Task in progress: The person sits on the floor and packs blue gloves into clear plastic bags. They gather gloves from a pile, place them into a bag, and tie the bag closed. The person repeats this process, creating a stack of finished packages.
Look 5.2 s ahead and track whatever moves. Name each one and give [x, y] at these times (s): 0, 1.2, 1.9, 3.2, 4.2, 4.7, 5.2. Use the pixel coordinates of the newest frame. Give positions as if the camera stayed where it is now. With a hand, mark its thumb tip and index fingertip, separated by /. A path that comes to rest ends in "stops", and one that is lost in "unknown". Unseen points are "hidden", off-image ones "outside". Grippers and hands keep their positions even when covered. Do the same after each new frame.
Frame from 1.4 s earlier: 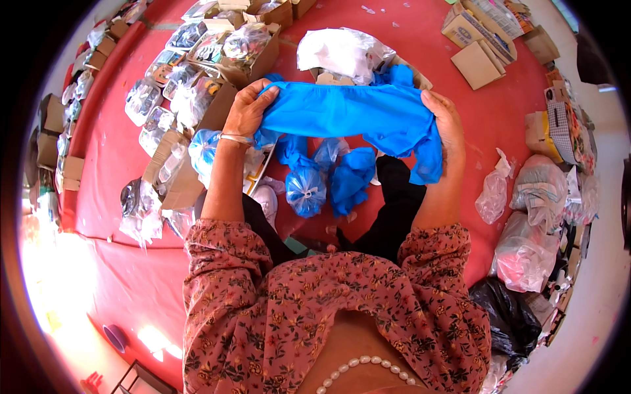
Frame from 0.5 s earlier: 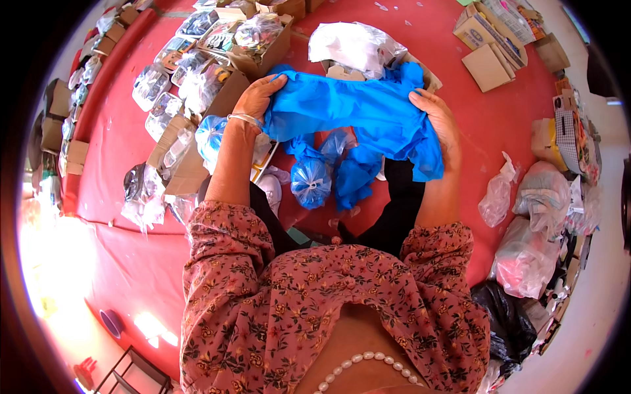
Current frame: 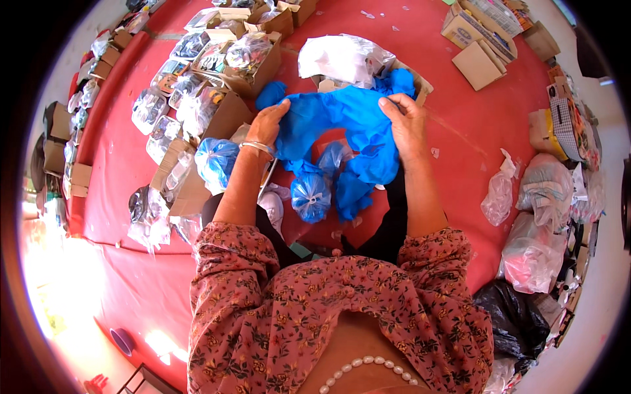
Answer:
bunched blue fabric bundle: [294, 143] [311, 145] [309, 158] [325, 171] [316, 162] [307, 151] [296, 142]
wide blue fabric piece: [353, 113] [363, 139] [349, 154] [366, 148] [340, 128] [326, 115] [334, 88]
left hand: [286, 99]/[297, 107] [310, 120]/[322, 114] [319, 136]/[330, 129] [322, 121]/[336, 123] [317, 119]/[328, 117] [297, 99]/[307, 102] [279, 97]/[289, 97]
right hand: [380, 102]/[380, 105] [385, 101]/[376, 107] [347, 133]/[344, 123] [425, 93]/[384, 94] [355, 131]/[355, 111] [354, 141]/[354, 133] [382, 111]/[384, 100]

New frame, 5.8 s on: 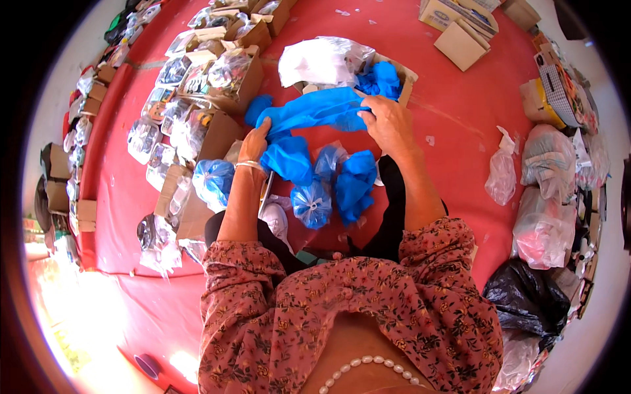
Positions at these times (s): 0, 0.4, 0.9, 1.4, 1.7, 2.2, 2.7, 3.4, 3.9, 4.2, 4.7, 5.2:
bunched blue fabric bundle: [288, 159] [286, 157] [291, 160] [288, 160] [297, 183] [290, 176] [285, 153] [313, 174] [304, 170] [303, 172] [296, 125] [294, 110]
wide blue fabric piece: [315, 108] [325, 116] [321, 125] [322, 115] [360, 106] [332, 153] [351, 133] [329, 124] [317, 124] [324, 131] [394, 81] [317, 161]
left hand: [268, 116]/[281, 124] [263, 114]/[277, 121] [274, 113]/[289, 118] [282, 119]/[294, 119] [311, 145]/[317, 151] [307, 138]/[305, 128] [279, 117]/[281, 120] [288, 114]/[313, 119] [311, 137]/[312, 124] [315, 135]/[314, 126] [280, 120]/[284, 106] [282, 117]/[286, 111]
right hand: [362, 114]/[368, 102] [364, 113]/[365, 106] [346, 131]/[345, 90] [367, 107]/[362, 87] [393, 83]/[384, 75] [341, 126]/[332, 118] [374, 97]/[365, 97] [368, 112]/[355, 99] [355, 112]/[340, 89] [333, 122]/[335, 101] [412, 79]/[414, 71] [328, 148]/[321, 126]

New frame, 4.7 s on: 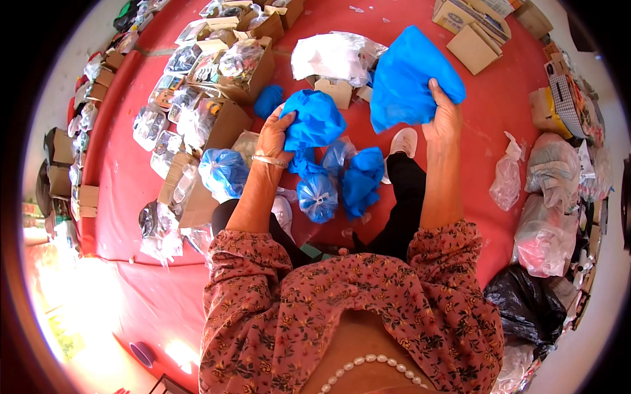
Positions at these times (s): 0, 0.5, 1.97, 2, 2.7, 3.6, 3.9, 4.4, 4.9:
bunched blue fabric bundle: [312, 118] [311, 103] [336, 162] [336, 162] [341, 153] [331, 126] [329, 122] [303, 131] [327, 142]
wide blue fabric piece: [412, 81] [332, 155] [371, 174] [371, 174] [370, 172] hidden hidden hidden hidden
left hand: [296, 112]/[300, 99] [299, 109]/[303, 104] [333, 128]/[348, 142] [333, 131]/[347, 143] [340, 149]/[345, 144] [329, 130]/[325, 138] [320, 122]/[331, 127] [283, 121]/[297, 108] [307, 141]/[315, 123]
right hand: [430, 80]/[432, 73] [345, 143]/[338, 120] [355, 154]/[353, 145] [354, 154]/[352, 144] [350, 148]/[345, 137] [341, 127]/[352, 118] [326, 147]/[336, 129] [385, 95]/[378, 100] [363, 114]/[354, 111]

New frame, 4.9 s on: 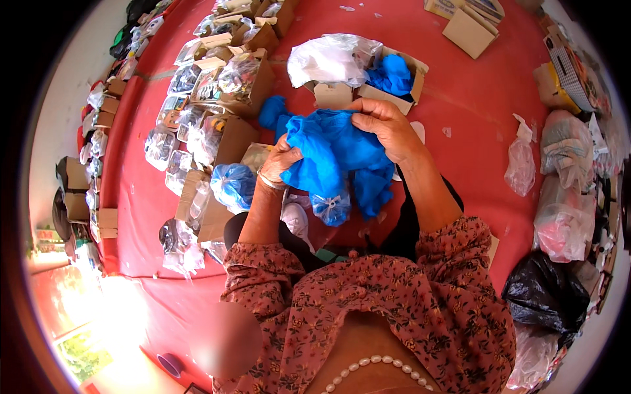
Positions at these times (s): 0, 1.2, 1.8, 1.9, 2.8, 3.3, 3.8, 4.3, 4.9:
bunched blue fabric bundle: [320, 150] [328, 149] [334, 144] [334, 138] [322, 154] [332, 135] [324, 132] [330, 133] [331, 141]
left hand: [302, 151]/[307, 132] [322, 149]/[329, 138] [327, 140]/[332, 133] [331, 139]/[331, 130] [316, 136]/[311, 134] [318, 134]/[323, 123] [330, 142]/[329, 132] [334, 147]/[333, 134] [322, 147]/[319, 115]
right hand: [350, 118]/[341, 115] [344, 121]/[344, 114] [336, 117]/[336, 121] [339, 115]/[344, 119] [329, 143]/[322, 137] [332, 129]/[332, 112] [326, 122]/[319, 121] [325, 135]/[318, 105] [323, 125]/[313, 87]

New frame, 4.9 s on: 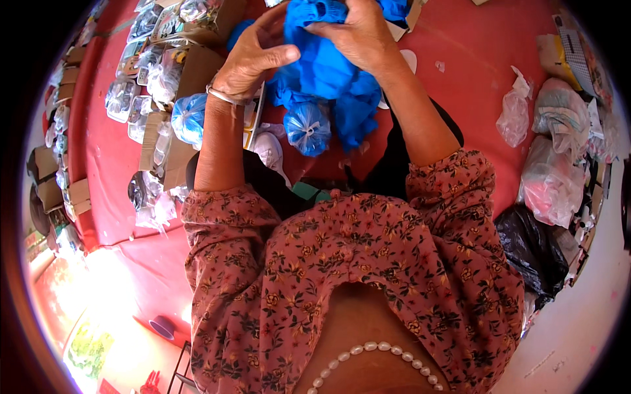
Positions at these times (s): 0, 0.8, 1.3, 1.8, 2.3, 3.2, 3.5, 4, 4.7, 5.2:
bunched blue fabric bundle: [320, 44] [230, 33] [232, 33] [233, 28] [282, 32] [268, 33] [266, 32] [242, 28] [233, 23] [224, 23]
long blue fabric strip: [356, 116] [358, 103] [360, 74] [372, 20] [384, 25] [396, 35] [380, 22] [332, 33] [305, 54] [303, 22]
left hand: [308, 50]/[306, 17] [241, 41]/[243, 25] [236, 38]/[241, 35] [255, 23]/[253, 27] [294, 60]/[311, 36] [283, 49]/[286, 44] [287, 53]/[292, 34] [262, 28]/[268, 28] [253, 22]/[262, 20] [246, 22]/[248, 18]
right hand: [312, 24]/outside [365, 123]/[364, 118] [373, 63]/[367, 60] [399, 5]/outside outside outside outside [401, 39]/[390, 35] [286, 62]/[296, 28] [352, 42]/[336, 32]

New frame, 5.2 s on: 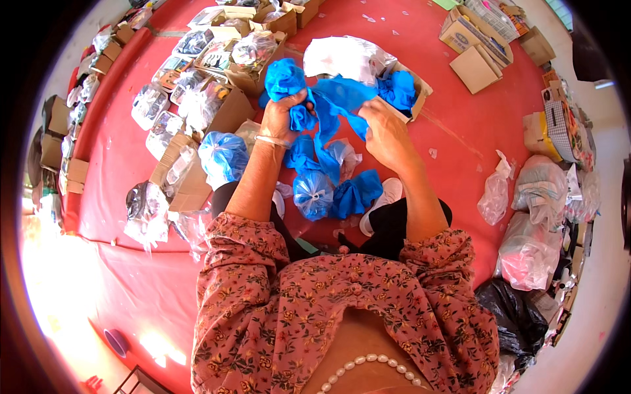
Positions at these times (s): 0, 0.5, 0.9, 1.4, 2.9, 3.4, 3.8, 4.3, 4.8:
bunched blue fabric bundle: [286, 85] [311, 93] [319, 100] [318, 99] [322, 102] [302, 93] [269, 87] [298, 90] [300, 86]
long blue fabric strip: [340, 103] [338, 137] [347, 138] [353, 134] [358, 140] [422, 118] [377, 105] [381, 128] [363, 147]
left hand: [303, 90]/[303, 87] [323, 107]/[324, 104] [333, 114]/[340, 109] [333, 128]/[339, 112] [331, 122]/[337, 107] [314, 109]/[314, 100] [287, 86]/[283, 82] [314, 104]/[315, 94] [317, 99]/[320, 93]
right hand: [373, 128]/[364, 118] [346, 135]/[347, 131] [348, 135]/[366, 129] [365, 126]/[366, 118] [371, 111]/[366, 112] [408, 106]/[407, 95] [409, 98]/[401, 94] [378, 104]/[366, 87] [356, 121]/[354, 92]

